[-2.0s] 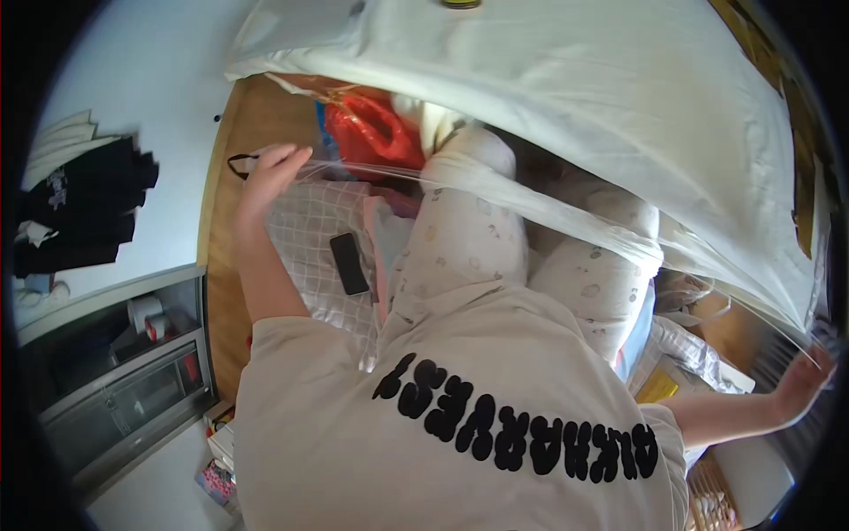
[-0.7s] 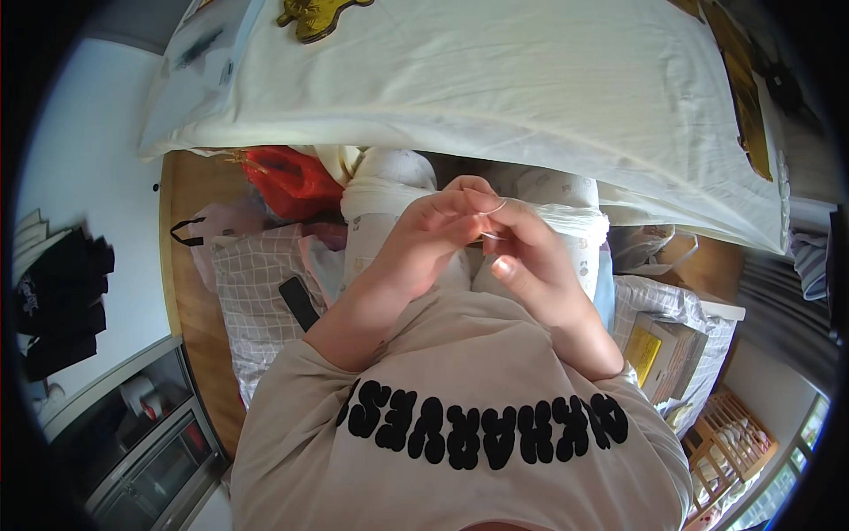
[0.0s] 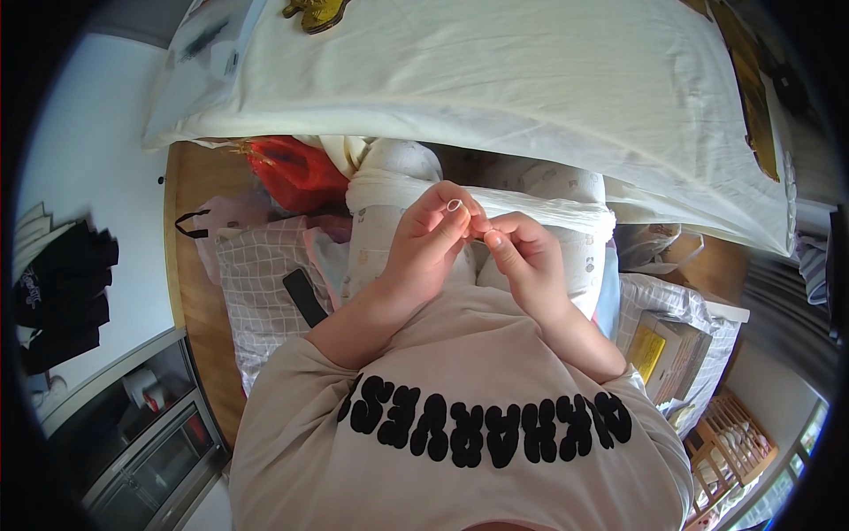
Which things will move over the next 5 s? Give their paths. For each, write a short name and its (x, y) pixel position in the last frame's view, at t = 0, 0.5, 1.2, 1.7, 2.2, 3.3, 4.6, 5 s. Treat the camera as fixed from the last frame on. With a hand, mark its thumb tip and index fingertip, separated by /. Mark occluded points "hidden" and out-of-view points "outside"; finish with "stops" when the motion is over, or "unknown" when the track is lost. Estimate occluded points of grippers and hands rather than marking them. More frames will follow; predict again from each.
white thread loop: (467, 219) (485, 255) (457, 224) (474, 198) (470, 206) (462, 194) (474, 217) (473, 227)
left hand: (459, 210)/(469, 215) (474, 217)/(473, 233) (449, 198)/(472, 205) (457, 195)/(474, 197) (460, 213)/(474, 209) (446, 214)/(459, 184) (456, 239)/(473, 227) (457, 229)/(474, 239)
right hand: (488, 236)/(477, 234) (516, 182)/(503, 206) (456, 255)/(450, 263) (501, 213)/(485, 235) (484, 229)/(474, 252) (460, 256)/(455, 266) (464, 258)/(455, 274) (474, 266)/(454, 274)

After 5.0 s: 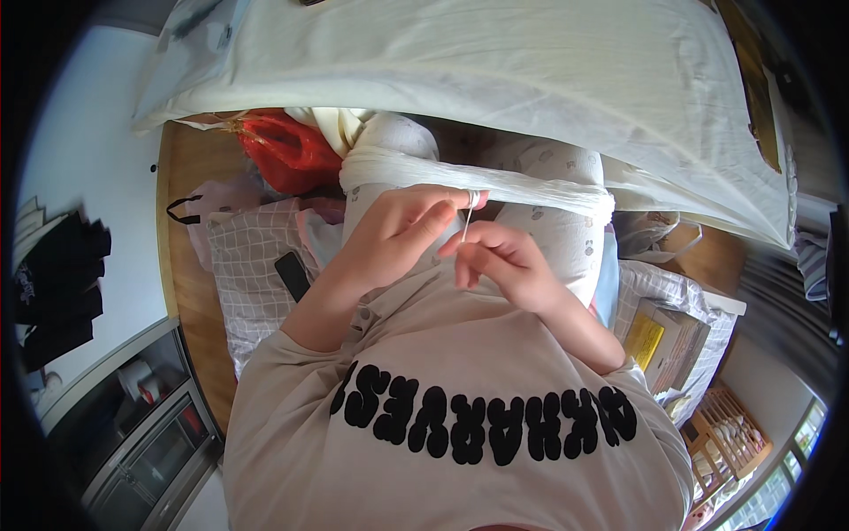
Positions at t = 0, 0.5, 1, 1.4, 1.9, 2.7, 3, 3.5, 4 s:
white thread loop: (472, 202) (473, 191) (464, 220) (485, 205) (474, 188) (489, 191) (492, 197) (487, 189) (485, 202)
left hand: (456, 202)/(473, 215) (467, 229)/(471, 197) (444, 202)/(467, 220) (459, 214)/(479, 204) (460, 194)/(467, 192) (481, 204)/(484, 194) (457, 186)/(500, 198) (483, 208)/(482, 212) (495, 218)/(492, 217)
right hand: (473, 243)/(452, 252) (505, 232)/(488, 246) (544, 193)/(533, 212) (470, 248)/(465, 263) (513, 237)/(511, 250) (524, 224)/(513, 234) (500, 221)/(489, 227) (487, 218)/(481, 216) (488, 232)/(481, 221)

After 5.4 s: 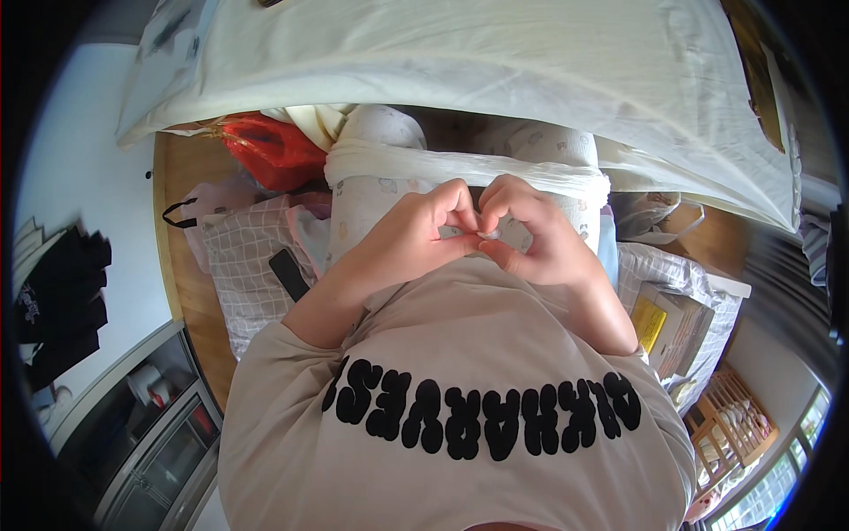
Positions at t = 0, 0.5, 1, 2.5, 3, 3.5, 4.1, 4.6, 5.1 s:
white thread loop: (483, 234) (483, 223) (490, 195) (793, 195) hidden hidden hidden hidden hidden
left hand: (482, 241)/(466, 224) (475, 227)/(448, 208) (483, 205)/(468, 189) (461, 200)/(476, 213) (418, 148)/(438, 166) (398, 148)/(414, 161) (451, 165)/(450, 156) (464, 169)/(458, 163) (453, 161)/(447, 152)
right hand: (494, 247)/(492, 231) (498, 245)/(496, 227) (501, 203)/(504, 199) (794, 206)/(798, 201) (664, 207)/(675, 198) (497, 178)/(496, 172) (500, 170)/(501, 167) (505, 169)/(504, 164) (494, 160)/(494, 156)

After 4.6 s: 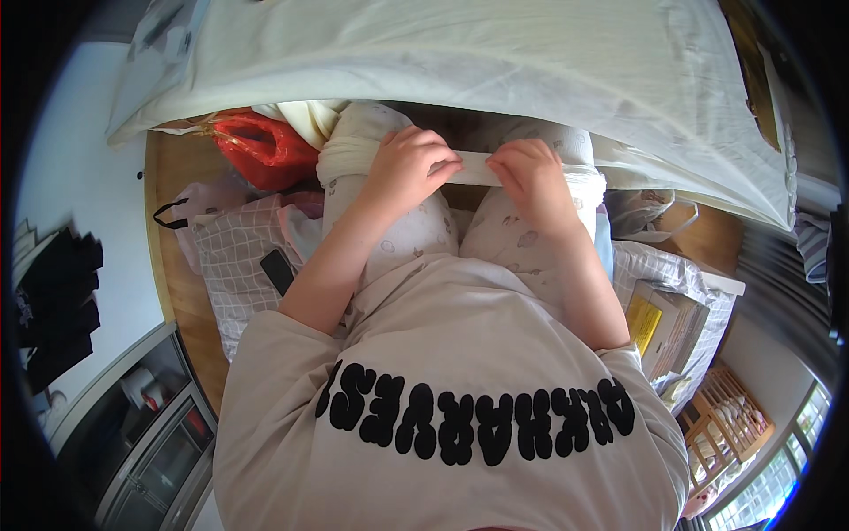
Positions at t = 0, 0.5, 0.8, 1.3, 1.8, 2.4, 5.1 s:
left hand: (458, 166)/(452, 161) (446, 159)/(441, 149) (447, 158)/(442, 151) (449, 158)/(443, 152) (449, 157)/(442, 152) (449, 157)/(444, 152) (409, 227)/(406, 205)
right hand: (500, 167)/(499, 162) (488, 158)/(489, 154) (487, 155)/(487, 153) (491, 162)/(493, 158) (488, 161)/(488, 156) (487, 156)/(489, 152) (492, 345)/(494, 229)

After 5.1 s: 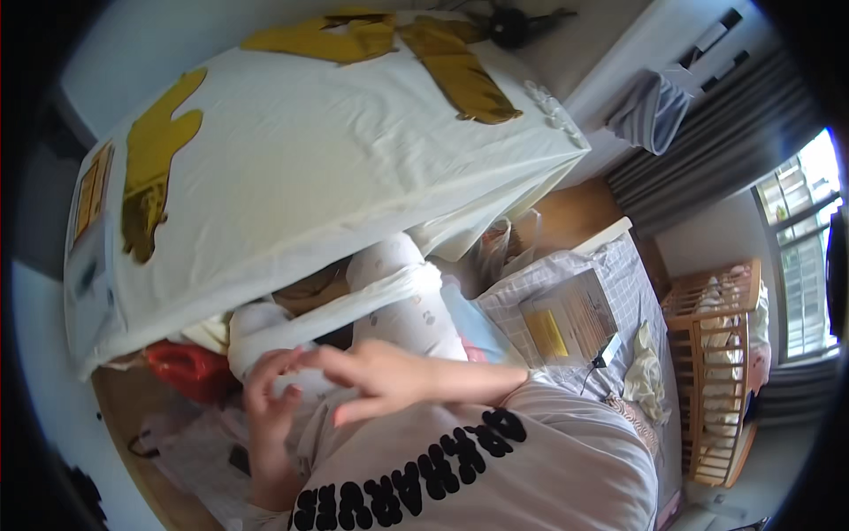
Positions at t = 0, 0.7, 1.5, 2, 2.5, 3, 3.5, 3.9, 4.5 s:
white thread loop: hidden (287, 347) (300, 321) (292, 330) (284, 353) (277, 363) (287, 357) (290, 352) (290, 359)
left hand: (287, 375)/(282, 364) (251, 347)/(266, 368) (271, 313)/(282, 335) (270, 334)/(281, 316) (259, 348)/(278, 343) (262, 344)/(275, 337) (255, 352)/(286, 352) (272, 348)/(278, 358) (266, 354)/(280, 359)
right hand: (347, 414)/(317, 350) (293, 341)/(299, 352) (313, 332)/(314, 324) (303, 339)/(310, 339) (298, 342)/(304, 361) (303, 344)/(316, 369) (296, 357)/(313, 377) (298, 354)/(304, 366) (306, 361)/(309, 368)

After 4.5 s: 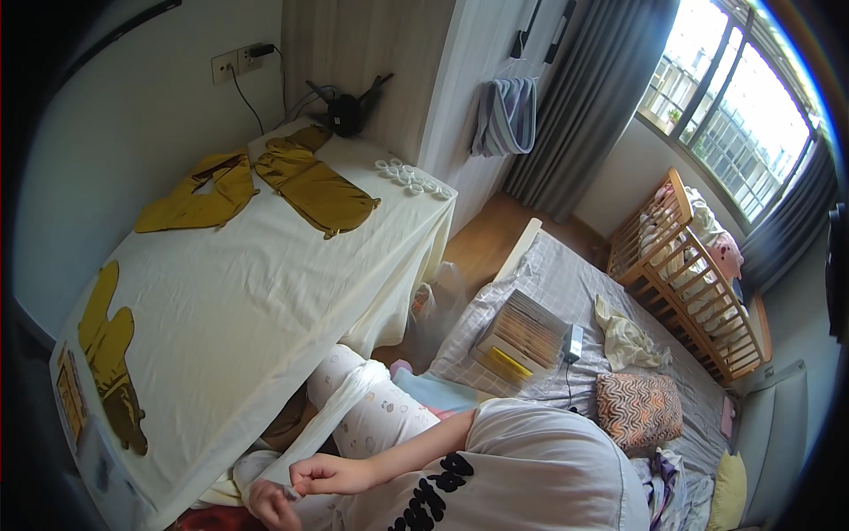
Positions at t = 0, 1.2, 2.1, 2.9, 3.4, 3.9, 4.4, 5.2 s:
white thread loop: (289, 493) (303, 497) (300, 473) (300, 466) (306, 471) (326, 470) (317, 467) (303, 467)
left hand: (269, 496)/(283, 495) (290, 502)/(310, 501) (290, 478)/(309, 478) (302, 472)/(309, 474) (320, 471)/(314, 466) (337, 482)/(330, 473) (337, 473)/(327, 468) (300, 474)/(287, 469)
right hand: (300, 489)/(306, 493) (313, 488)/(317, 493) (308, 469)/(315, 477) (314, 476)/(314, 473) (305, 465)/(295, 461) (321, 473)/(318, 464) (326, 466)/(321, 458) (312, 458)/(308, 457)

